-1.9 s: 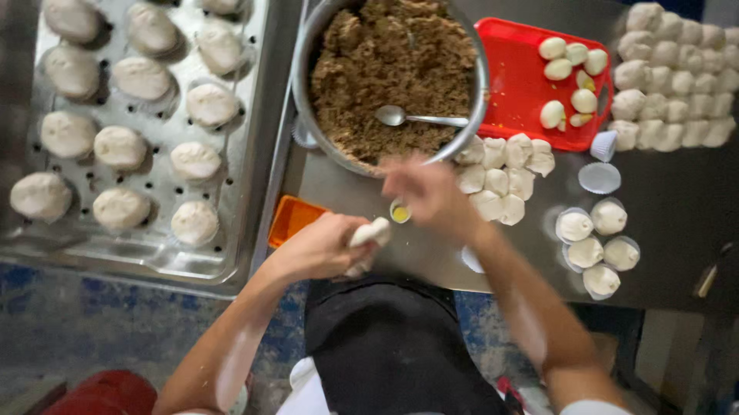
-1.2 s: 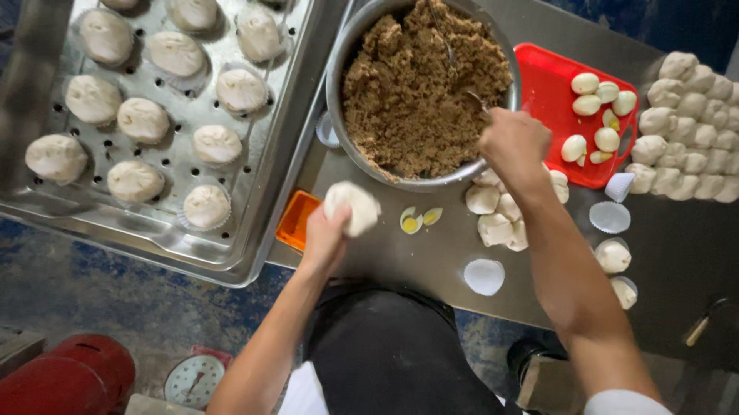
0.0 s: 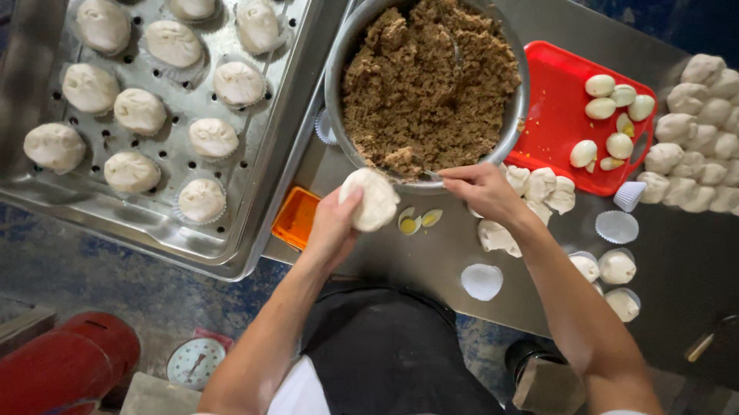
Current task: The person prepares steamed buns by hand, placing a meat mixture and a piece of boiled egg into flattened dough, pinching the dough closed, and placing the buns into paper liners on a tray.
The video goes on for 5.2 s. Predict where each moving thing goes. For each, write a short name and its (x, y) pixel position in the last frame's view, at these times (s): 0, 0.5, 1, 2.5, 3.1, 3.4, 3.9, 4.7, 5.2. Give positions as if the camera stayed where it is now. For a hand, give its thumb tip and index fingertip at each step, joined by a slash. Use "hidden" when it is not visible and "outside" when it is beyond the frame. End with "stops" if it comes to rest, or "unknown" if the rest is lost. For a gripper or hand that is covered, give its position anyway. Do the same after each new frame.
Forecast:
white dough bun: (371, 199) (391, 151) (399, 164) (388, 215) (407, 230) (420, 237) (421, 226) (441, 258) (437, 262)
metal spoon: (425, 175) (442, 160) (432, 159) (444, 152) stops
boiled egg wedge: (431, 218) (431, 218) (431, 218) (439, 227) (431, 234) (422, 241) (416, 233) (435, 258) hidden
left hand: (359, 188)/(371, 179) (373, 136)/(386, 130) (377, 146)/(394, 136) (386, 212)/(394, 192) (406, 225)/(416, 214) (425, 241)/(431, 223) (419, 234)/(423, 199) (443, 266)/(454, 229) (437, 265)/(460, 244)
right hand: (448, 182)/(440, 175) (454, 189)/(451, 167) (456, 187)/(445, 168) (445, 228)/(448, 211) (440, 243)/(439, 232) (437, 258)/(438, 244) (465, 248)/(472, 230) (462, 274)/(465, 247) (445, 270)/(456, 263)

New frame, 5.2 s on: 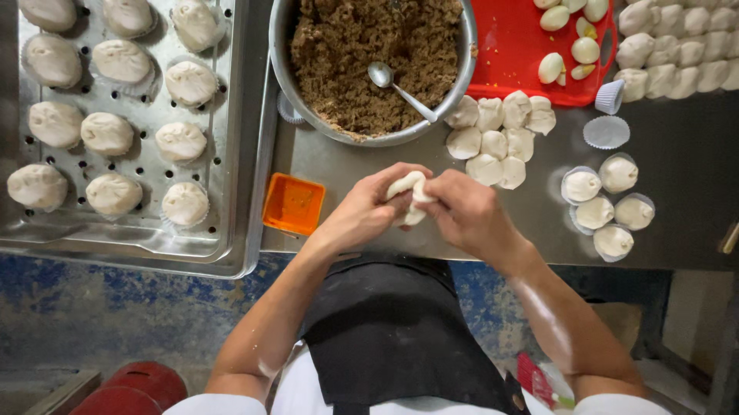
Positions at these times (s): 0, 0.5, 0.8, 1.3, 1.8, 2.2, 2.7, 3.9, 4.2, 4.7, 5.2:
white dough bun: (410, 195) (405, 177) (406, 167) (380, 168) (393, 179) (396, 171) (393, 174) (447, 252) (502, 230) (516, 194) (536, 177)
white paper liner: (497, 218) (497, 218) (497, 218) (497, 218) (497, 218) (497, 218) (497, 218) (497, 218) (497, 218) (530, 188) (559, 163)
left hand: (411, 198)/(430, 172) (387, 173)/(395, 125) (386, 164)/(404, 140) (389, 203)/(374, 130) (367, 180)/(406, 151) (368, 163)/(398, 132) (375, 154)/(407, 148) (452, 221)/(447, 206) (448, 212)/(443, 209) (429, 197)/(446, 210) (422, 186)/(438, 191)
right hand: (419, 199)/(427, 189) (417, 189)/(423, 175) (410, 182)/(417, 165) (408, 182)/(410, 155) (415, 187)/(430, 155) (414, 181)/(415, 165) (408, 178)/(417, 159) (452, 274)/(460, 231) (497, 244)/(515, 226) (513, 209)/(536, 189) (539, 121)/(544, 94)

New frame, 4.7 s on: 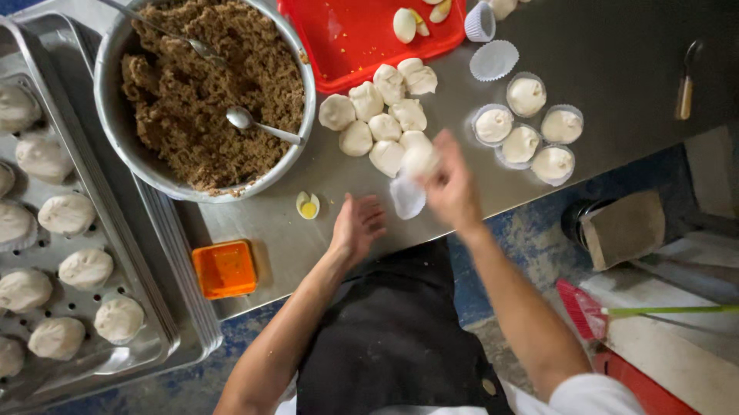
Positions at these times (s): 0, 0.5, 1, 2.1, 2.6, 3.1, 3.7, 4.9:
white dough bun: (419, 160) (430, 133) (440, 107) stops
white dough bun: (418, 76) (410, 65) (344, 187) (295, 242) (243, 224) (207, 212) (197, 205) (183, 154)
metal spoon: (263, 127) (263, 127) (263, 127) (263, 127) (233, 112) (218, 113) (242, 160) (203, 131)
white paper liner: (430, 157) (450, 112) (440, 113) stops
left hand: (348, 196)/(375, 198) (331, 190)/(354, 186) (267, 132)/(315, 87) (287, 268)/(296, 253) (291, 349)/(294, 314) (187, 211)/(202, 202) (179, 202)/(189, 192) (177, 147)/(163, 133)
right hand: (416, 178)/(431, 148) (416, 76)/(407, 48) (340, 166)/(341, 155) (235, 176)/(229, 169) (232, 111)/(245, 111) (217, 119)/(221, 118) (243, 159)/(241, 158) (213, 157)/(196, 137)

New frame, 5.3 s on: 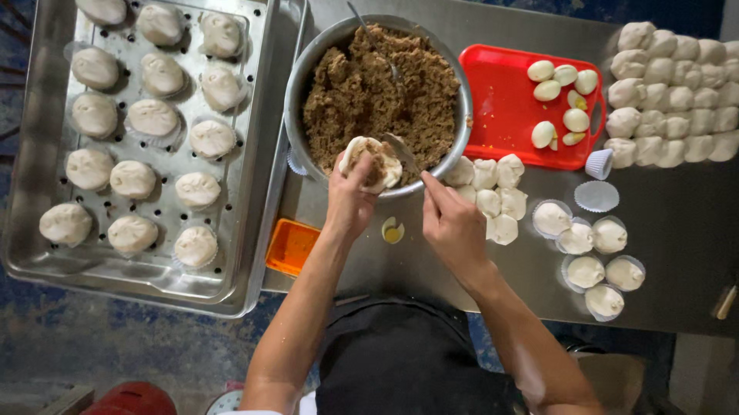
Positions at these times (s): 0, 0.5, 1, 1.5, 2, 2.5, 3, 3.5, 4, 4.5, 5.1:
white dough bun: (371, 164) (351, 180) (372, 175) (364, 169) (356, 166) (353, 171) (345, 207) (373, 234) (390, 234) (391, 237) (366, 215)
metal spoon: (416, 167) (401, 168) (414, 163) (407, 185) (410, 181) (415, 157) (397, 149) stops
boiled egg wedge: (393, 233) (393, 233) (393, 233) (393, 233) (393, 233) (393, 233) (393, 233) (393, 234) (399, 233) (389, 237) (363, 220)
left hand: (364, 158)/(363, 145) (348, 170)/(347, 160) (356, 161)/(369, 153) (345, 162)/(357, 149) (353, 166)/(346, 148) (346, 167)/(344, 154) (350, 208)/(346, 191) (379, 232)/(375, 223) (393, 233)/(396, 219) (397, 239)/(400, 215) (369, 219)/(365, 191)
right hand: (425, 191)/(422, 170) (414, 193)/(410, 178) (427, 188)/(423, 170) (425, 214)/(420, 193) (423, 209)/(418, 190) (426, 180)/(422, 164) (424, 208)/(425, 199) (394, 241)/(399, 229) (402, 243)/(411, 235) (412, 241)/(413, 230) (401, 242)/(403, 225)

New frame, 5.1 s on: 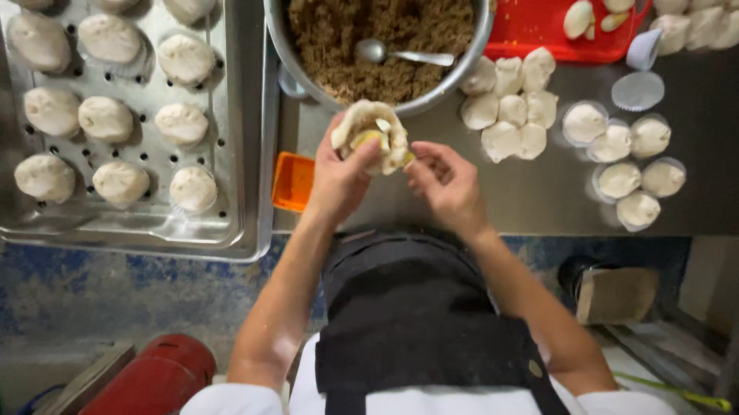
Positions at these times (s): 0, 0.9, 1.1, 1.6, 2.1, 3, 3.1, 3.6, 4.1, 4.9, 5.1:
white dough bun: (371, 136) (405, 161) (398, 163) (407, 178) (404, 156) (411, 111) (416, 107) (403, 115) (413, 122) (429, 121) (432, 127)
boiled egg wedge: (368, 139) (401, 172) (398, 168) (400, 164) (401, 161) (396, 127) (399, 124) (395, 128) (409, 135) hidden hidden
left hand: (375, 140)/(368, 108) (409, 174)/(412, 132) (410, 166)/(407, 128) (413, 174)/(428, 151) (403, 180)/(400, 124) (382, 109)/(404, 81) (385, 108)/(407, 70) (355, 116)/(390, 72) (379, 129)/(398, 81) (423, 134)/(431, 95) (419, 131)/(440, 100)
right hand: (412, 168)/(413, 149) (436, 173)/(431, 142) (426, 162)/(431, 151) (428, 181)/(427, 148) (423, 164)/(427, 150) (417, 130)/(438, 107) (421, 129)/(460, 79) (411, 158)/(459, 82) (427, 145)/(438, 131) (438, 148)/(452, 113) (441, 148)/(448, 130)

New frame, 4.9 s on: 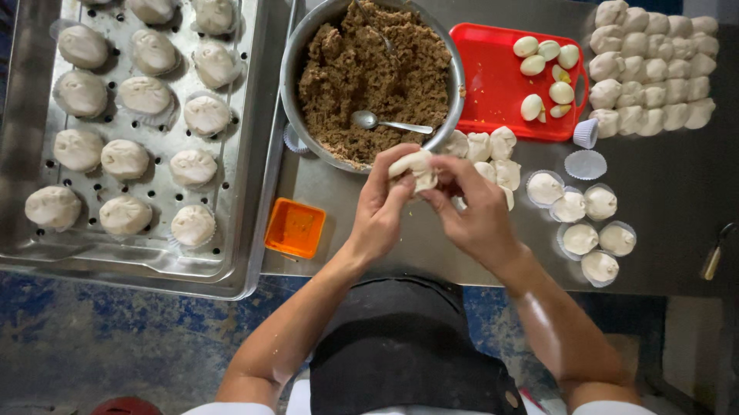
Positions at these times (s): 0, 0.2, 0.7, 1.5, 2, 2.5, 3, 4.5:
white dough bun: (415, 171) (417, 175) (411, 179) (408, 194) (403, 200) (409, 185) (409, 181) (406, 213)
left hand: (410, 181)/(416, 151) (406, 178)/(423, 155) (385, 159)/(386, 122) (381, 201)/(413, 167) (380, 163)/(435, 169) (381, 168)/(414, 157) (417, 191)/(403, 138) (403, 183)/(410, 184)
right hand: (422, 192)/(433, 165) (425, 191)/(430, 177) (419, 191)/(422, 179) (424, 199)/(428, 176) (418, 209)/(422, 188) (424, 190)/(429, 179) (418, 196)/(420, 187) (415, 227)/(413, 212)

